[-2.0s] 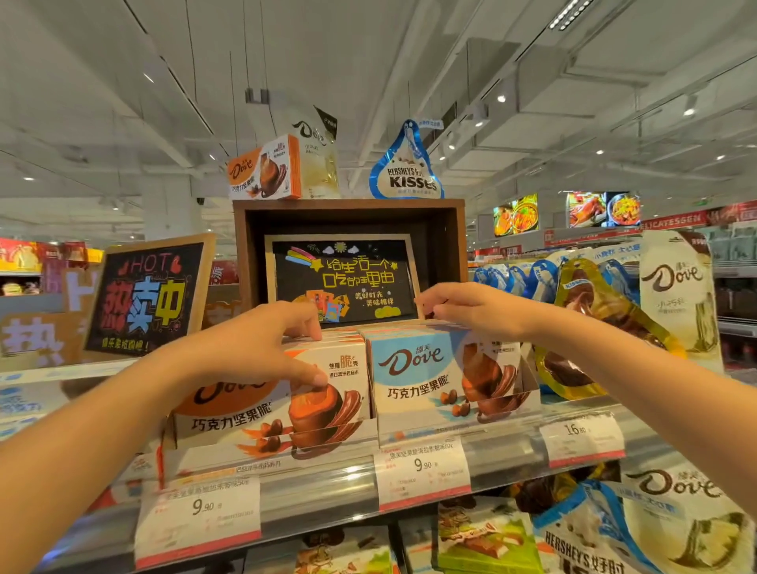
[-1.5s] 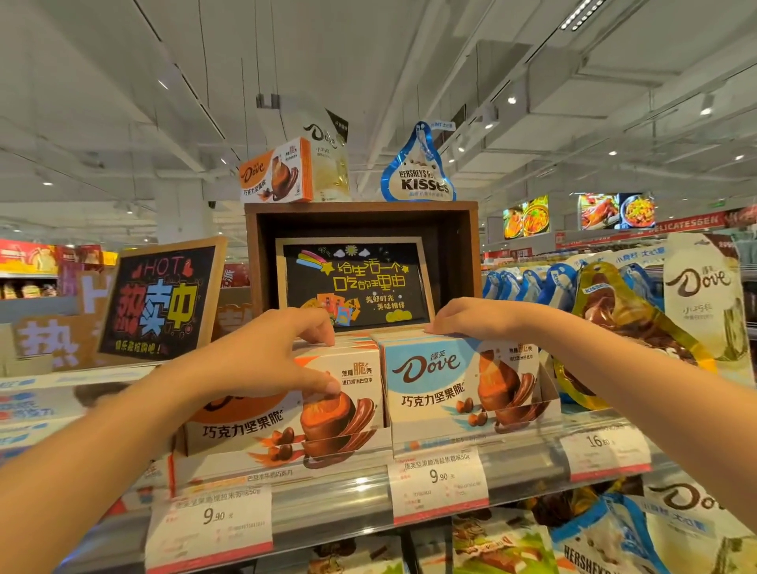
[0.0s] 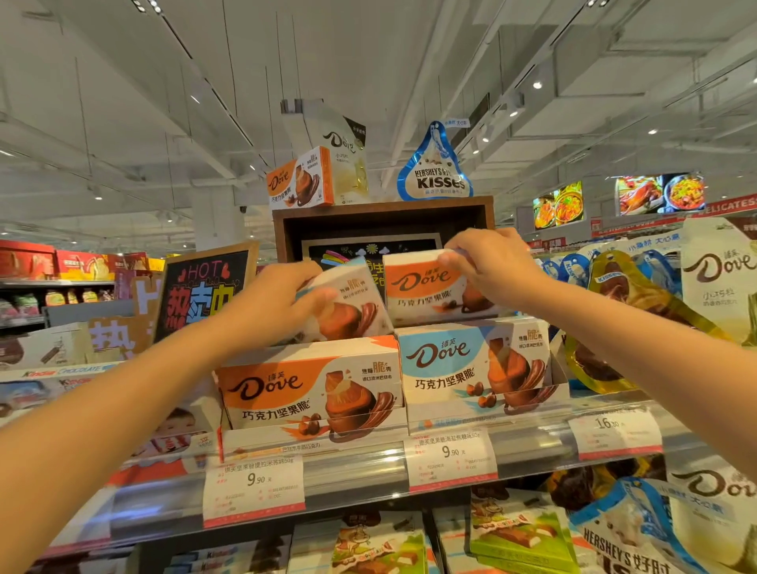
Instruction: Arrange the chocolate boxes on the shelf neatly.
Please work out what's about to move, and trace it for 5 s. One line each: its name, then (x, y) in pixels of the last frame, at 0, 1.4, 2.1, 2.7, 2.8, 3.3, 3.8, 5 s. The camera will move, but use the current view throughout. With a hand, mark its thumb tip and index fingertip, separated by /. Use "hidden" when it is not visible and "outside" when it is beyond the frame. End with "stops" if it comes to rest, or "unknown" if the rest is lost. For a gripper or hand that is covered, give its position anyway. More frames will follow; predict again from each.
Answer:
blue and white Dove chocolate box: (341, 305) (222, 278) (323, 282) (432, 276) (451, 284) (490, 318) (478, 346) (473, 369)
orange and white Dove chocolate box: (438, 288) (319, 339) hidden hidden hidden hidden hidden hidden
left hand: (334, 286)/(331, 292) (197, 247)/(210, 233) (353, 245)/(351, 243) (396, 275)/(388, 260) (411, 283)/(402, 267) (377, 383)/(390, 327) (377, 384)/(393, 338) (547, 326)/(518, 306)
right hand: (437, 248)/(440, 255) (295, 330)/(298, 325) (393, 273)/(370, 218) (482, 253)/(472, 170) (458, 264)/(438, 182) (485, 296)/(458, 273) (473, 324)/(447, 302) (604, 287)/(591, 273)

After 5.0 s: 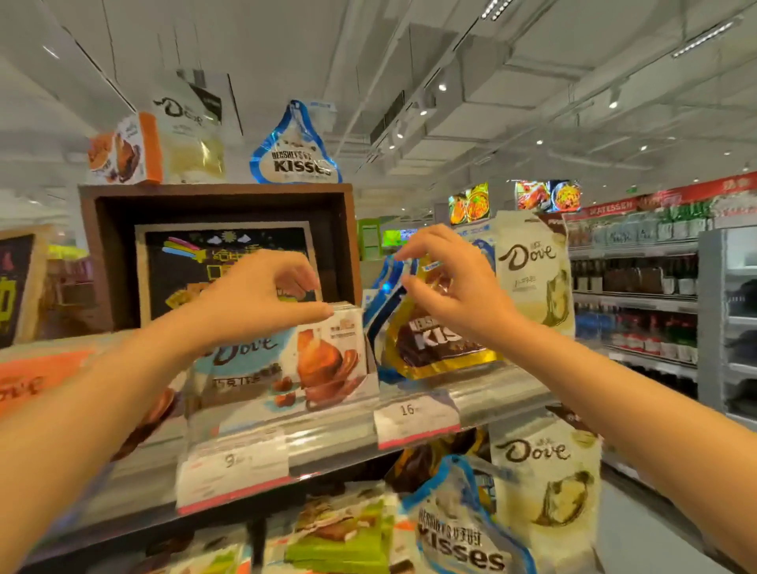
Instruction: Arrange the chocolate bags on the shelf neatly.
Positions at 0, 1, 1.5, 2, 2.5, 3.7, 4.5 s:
gold and brown Kisses bag: (435, 331) (452, 318) (459, 309) (490, 306) (563, 450) (476, 540) (450, 504)
white Dove chocolate pouch: (535, 278) (535, 278) (557, 281) (619, 245) (576, 322) (451, 419) (443, 399)
blue and white Kisses bag: (461, 527) (461, 527) (461, 527) (461, 527) (461, 527) (482, 520) (542, 506)
left hand: (345, 315)/(324, 295) (443, 324)/(416, 309) (418, 281)/(422, 288) (451, 271)/(460, 283) (510, 380)/(518, 412) (459, 480)/(467, 472) (430, 441)/(444, 440)
right hand: (404, 274)/(396, 260) (531, 282)/(585, 239) (549, 296)/(557, 281) (597, 268)/(604, 255) (595, 405)/(585, 378) (473, 544)/(465, 504) (538, 485)/(557, 502)

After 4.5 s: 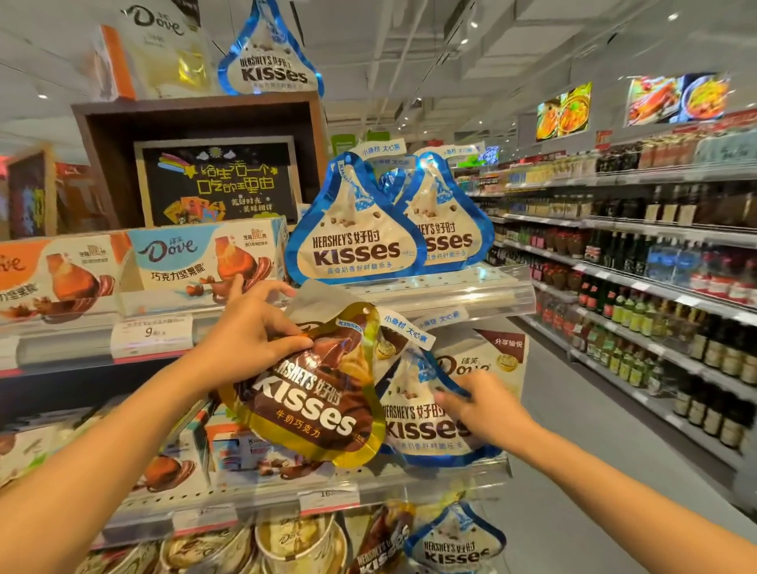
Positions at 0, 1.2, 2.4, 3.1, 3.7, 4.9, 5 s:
gold and brown Kisses bag: (313, 388) (312, 394) (343, 377) (385, 416) (388, 421) (394, 413) (394, 413)
white Dove chocolate pouch: (329, 305) (325, 308) (343, 300) (327, 355) (331, 370) (335, 387) (341, 389)
blue and white Kisses bag: (426, 408) (360, 230) stops
white Dove chocolate pouch: (485, 361) (485, 361) (485, 361) (485, 361) (485, 361) (489, 386) (493, 385)
left hand: (312, 339)/(316, 338) (310, 337)/(308, 337) (323, 340)/(320, 339) (306, 336)/(282, 316) (307, 337)/(310, 319) (321, 351)/(313, 353) (324, 352)/(330, 343)
right hand: (433, 393)/(446, 409) (383, 228)/(380, 230) (372, 368)/(370, 374) (415, 405)/(413, 407) (417, 403)/(413, 403) (495, 382)/(496, 381) (502, 380)/(503, 382)

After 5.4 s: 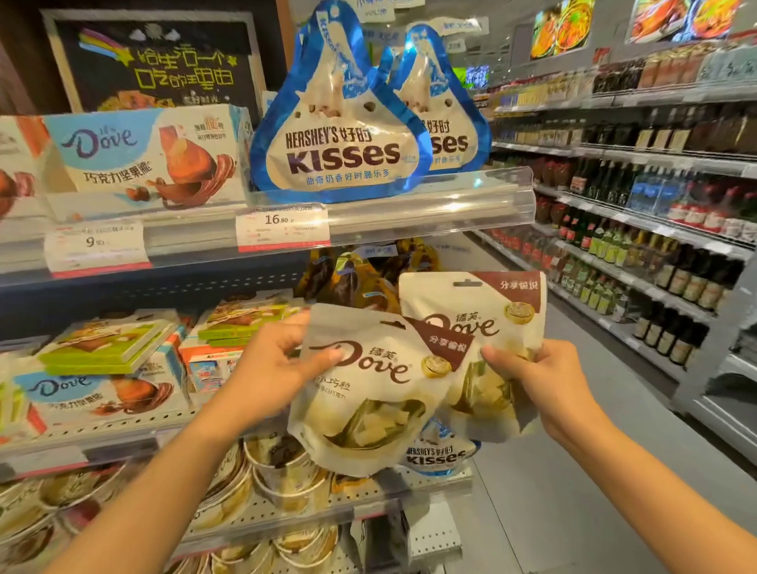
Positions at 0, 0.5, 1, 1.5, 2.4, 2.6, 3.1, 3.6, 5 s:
white Dove chocolate pouch: (376, 388) (408, 457) (370, 461) (372, 444) (389, 451) (396, 445) (368, 424) (368, 421) (397, 456)
white Dove chocolate pouch: (479, 346) (399, 373) (399, 408) (399, 395) (395, 390) (435, 402) (445, 433) (438, 425) (449, 419)
blue and white Kisses bag: (438, 450) (445, 444) (450, 441) (433, 449) (468, 487) (442, 491) (475, 472) (455, 454) (449, 502)
left hand: (345, 351)/(362, 336) (378, 424)/(388, 409) (356, 440)/(360, 447) (362, 423)/(352, 444) (373, 432)/(361, 442) (380, 427)/(373, 428) (318, 428)/(350, 411) (323, 413)/(355, 409) (352, 466)/(372, 469)
right hand: (484, 351)/(484, 345) (427, 424)/(413, 420) (450, 439)/(464, 415) (434, 436)/(438, 429) (424, 446)/(438, 428) (431, 438)/(424, 432) (473, 425)/(469, 424) (463, 418)/(461, 418) (431, 448)/(425, 446)

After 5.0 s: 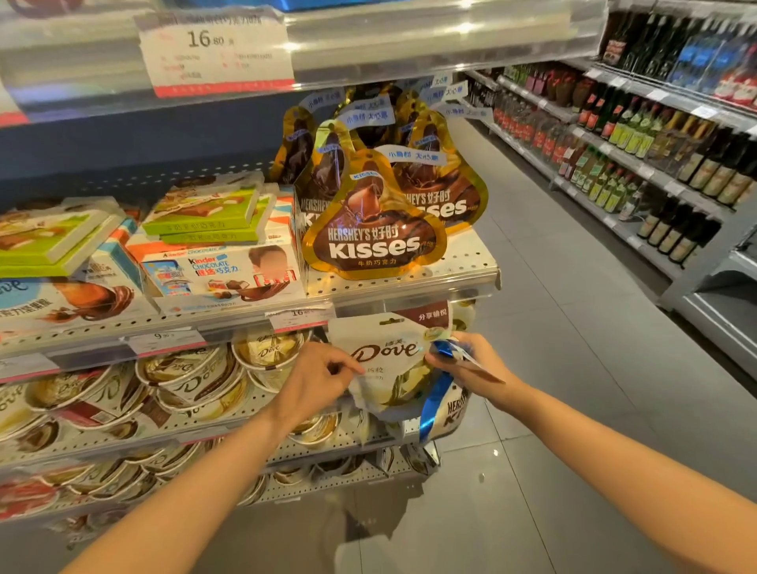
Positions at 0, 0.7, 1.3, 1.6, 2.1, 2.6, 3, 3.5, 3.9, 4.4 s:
white Dove chocolate pouch: (393, 361) (431, 342) (373, 342) (363, 344) stops
blue and white Kisses bag: (446, 400) (467, 389) (402, 373) (387, 371) (414, 376) (448, 371) (455, 340) (468, 331) (468, 328) (471, 290)
gold and brown Kisses bag: hidden (366, 351) (308, 400) (284, 415) (293, 409) (337, 332) (436, 237) (468, 222) (462, 216) (453, 215)
left hand: (345, 368)/(366, 371) (339, 344)/(342, 357) (284, 385)/(286, 404) (261, 405)/(260, 425) (270, 398)/(263, 417) (307, 312)/(289, 337) (414, 212)/(398, 240) (445, 195)/(433, 222) (443, 192)/(431, 213) (422, 159)/(422, 148)
right hand: (429, 350)/(422, 348) (460, 338)/(458, 333) (404, 338)/(405, 339) (386, 344)/(393, 345) (410, 352)/(423, 339) (457, 345)/(444, 325) (477, 306)/(471, 304) (494, 289)/(486, 289) (492, 286)/(486, 288) (496, 244)/(495, 245)

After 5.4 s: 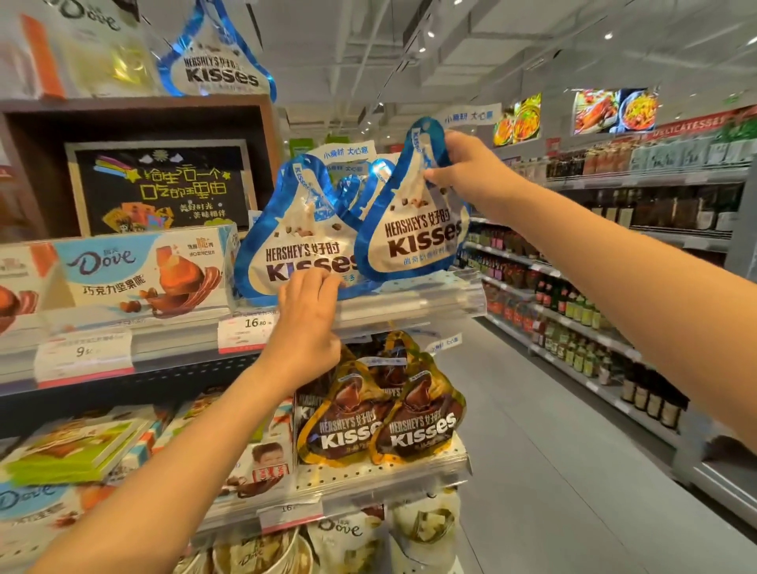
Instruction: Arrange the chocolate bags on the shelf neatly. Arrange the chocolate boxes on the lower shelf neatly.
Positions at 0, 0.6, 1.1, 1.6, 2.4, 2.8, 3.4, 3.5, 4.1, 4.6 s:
blue and white Kisses bag: (414, 213) (419, 233) (422, 229) (423, 234) (423, 234) (423, 234) (423, 234) hidden hidden hidden
stack of green and white chocolate boxes: (203, 412) (203, 412) (203, 412) (203, 412) (220, 420) (222, 410) (223, 402) (226, 402) (167, 418) (106, 428)
stack of green and white chocolate boxes: (80, 445) (80, 445) (80, 445) (80, 445) (80, 445) (80, 445) (99, 448) (98, 451) (84, 446) (27, 445)
left hand: (322, 332)/(339, 288) (321, 331)/(337, 285) (318, 334)/(333, 286) (323, 344)/(329, 295) (224, 411)/(208, 418) (221, 411)/(214, 413) (145, 429)/(104, 417) (141, 438)/(106, 415) (132, 434)/(98, 410) (42, 434)/(54, 433)
right hand: (424, 175)/(416, 159) (438, 189)/(433, 183) (432, 207)/(447, 175) (440, 227)/(454, 203) (254, 396)/(271, 417) (239, 396)/(272, 389) (240, 395)/(246, 396) (238, 395)/(252, 394) (175, 411)/(211, 399) (131, 417)/(154, 415)

